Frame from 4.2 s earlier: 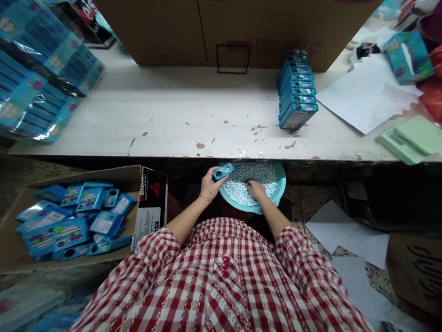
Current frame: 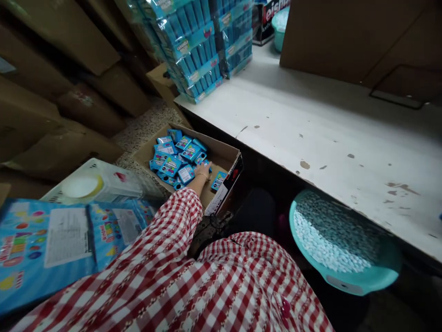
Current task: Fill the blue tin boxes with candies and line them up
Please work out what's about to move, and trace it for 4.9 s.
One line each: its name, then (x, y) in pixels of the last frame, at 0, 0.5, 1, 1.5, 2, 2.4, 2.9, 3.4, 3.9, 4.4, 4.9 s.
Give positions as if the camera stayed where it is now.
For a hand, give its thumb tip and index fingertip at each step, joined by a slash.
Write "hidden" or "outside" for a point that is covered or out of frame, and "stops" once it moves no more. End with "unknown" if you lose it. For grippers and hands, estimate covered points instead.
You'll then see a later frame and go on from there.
metal candy scoop: hidden (353, 236) (338, 244) (328, 243) (317, 226) (364, 245) (363, 244) (362, 244) (362, 244) (366, 243) (316, 227)
blue tin box: (218, 180) (214, 185) (231, 168) (262, 237) (288, 220) (320, 216) (323, 224) (311, 207) (318, 212) (323, 221) (314, 210)
left hand: (211, 178)/(210, 166) (222, 186)/(222, 180) (225, 162)/(223, 155) (254, 232)/(262, 229) (290, 233)/(290, 219) (316, 224)/(323, 213) (318, 229)/(331, 221) (316, 215)/(310, 205) (316, 219)/(319, 207) (318, 226)/(328, 218) (315, 219)/(315, 206)

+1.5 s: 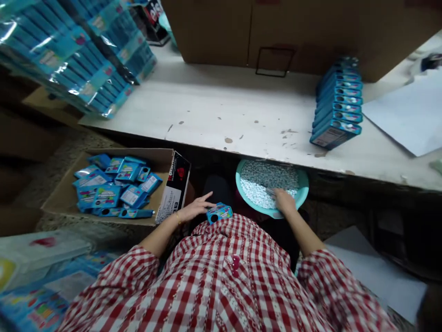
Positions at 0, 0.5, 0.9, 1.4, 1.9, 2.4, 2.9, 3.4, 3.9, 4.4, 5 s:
metal candy scoop: (271, 192) (260, 183) (281, 180) (276, 179) (278, 180) (281, 180) (276, 177) (260, 185) (279, 181) (273, 177) (264, 184)
blue tin box: (220, 214) (231, 189) (255, 174) (260, 180) (247, 171) (253, 172) (258, 177) (249, 173) (252, 173) (258, 178) (246, 170)
left hand: (209, 213)/(216, 207) (232, 198)/(232, 187) (253, 182)/(256, 171) (257, 185)/(263, 175) (250, 175)/(246, 170) (252, 178)/(252, 168) (256, 183)/(260, 173) (251, 178)/(249, 169) (251, 179)/(251, 169) (256, 182)/(259, 173) (249, 177)/(245, 167)
right hand: (274, 194)/(272, 190) (267, 190)/(265, 185) (291, 190)/(287, 183) (289, 184)/(287, 184) unknown

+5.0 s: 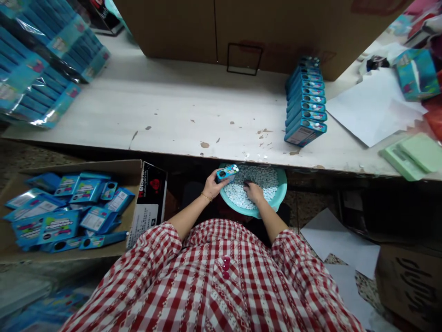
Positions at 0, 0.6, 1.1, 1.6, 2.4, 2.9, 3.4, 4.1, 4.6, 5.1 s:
metal candy scoop: (246, 184) (254, 180) (254, 182) (268, 176) (310, 132) hidden hidden (248, 186) (268, 189) (245, 188)
blue tin box: (227, 172) (236, 176) (237, 179) (242, 178) (301, 144) stops
blue tin box: (121, 200) (121, 200) (121, 200) (121, 200) (121, 200) (118, 199) (116, 198) (132, 187) (194, 221) (194, 217)
left hand: (229, 181)/(224, 171) (235, 183)/(236, 173) (236, 186)/(236, 176) (242, 186)/(241, 176) (221, 167)/(214, 151) (136, 196)/(123, 185) (134, 201)/(126, 193) (139, 188)/(126, 168) (189, 219)/(199, 210) (189, 233)/(200, 213)
right hand: (244, 187)/(243, 184) (265, 189)/(261, 182) (264, 187)/(262, 184) (277, 187)/(275, 177) (313, 147)/(314, 135) unknown

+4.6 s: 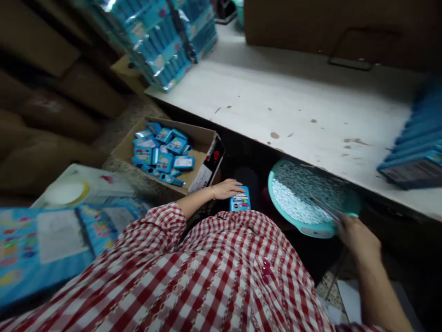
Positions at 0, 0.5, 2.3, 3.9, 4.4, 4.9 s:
metal candy scoop: (326, 209) (294, 196) (294, 190) (295, 193) (323, 192) (319, 188)
blue tin box: (240, 199) (242, 196) (291, 172) (287, 169) (295, 175) (298, 181)
left hand: (235, 195)/(244, 192) (230, 207)/(245, 196) (284, 175)/(283, 166) (281, 175)/(279, 165) (285, 180)/(288, 170) (289, 186)/(295, 177)
right hand: (334, 220)/(334, 214) (291, 195)/(292, 194) (292, 193)/(290, 189) (293, 195)/(291, 191) (329, 204)/(325, 197) (331, 197)/(330, 196)

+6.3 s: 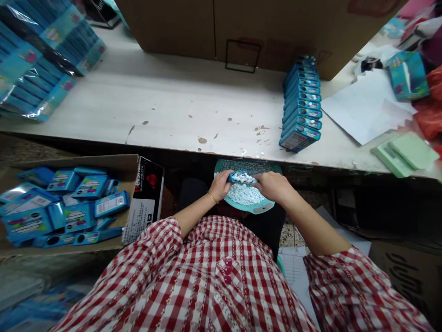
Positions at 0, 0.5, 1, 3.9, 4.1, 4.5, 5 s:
metal candy scoop: (247, 180) (256, 184) (242, 179) (246, 183) (252, 184) (263, 186) (243, 182)
blue tin box: (236, 177) (230, 176) (219, 171) (299, 146) stops
blue tin box: (111, 204) (111, 204) (111, 204) (107, 177) (145, 175) (192, 214) (198, 212)
left hand: (231, 183)/(234, 173) (224, 181)/(225, 171) (217, 177)/(214, 168) (109, 180)/(113, 168) (127, 169)/(152, 165) (192, 208)/(196, 201) (193, 222)/(200, 206)
right hand: (253, 184)/(255, 183) (263, 189)/(263, 185) (250, 185)/(248, 182) (251, 193)/(254, 187) unknown

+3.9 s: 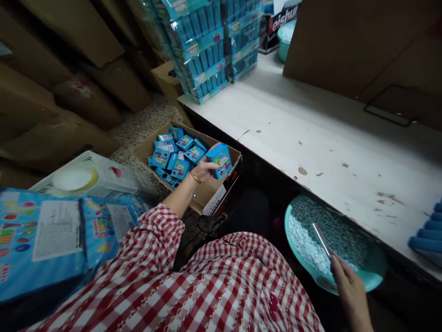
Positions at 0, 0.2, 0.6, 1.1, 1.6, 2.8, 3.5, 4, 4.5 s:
metal candy scoop: (322, 241) (328, 247) (340, 259) (311, 233) (353, 247) hidden (344, 249) (329, 247) (330, 235)
blue tin box: (220, 160) (254, 179) (256, 231) (264, 233) (319, 222) (316, 214) (324, 232) (317, 219) (311, 211)
left hand: (219, 163)/(223, 155) (243, 166)/(255, 171) (259, 225)/(261, 220) (254, 239)/(265, 228) (311, 226)/(314, 214) (309, 219)/(309, 208) (310, 232)/(321, 224) (313, 226)/(317, 215) (306, 217)/(307, 206)

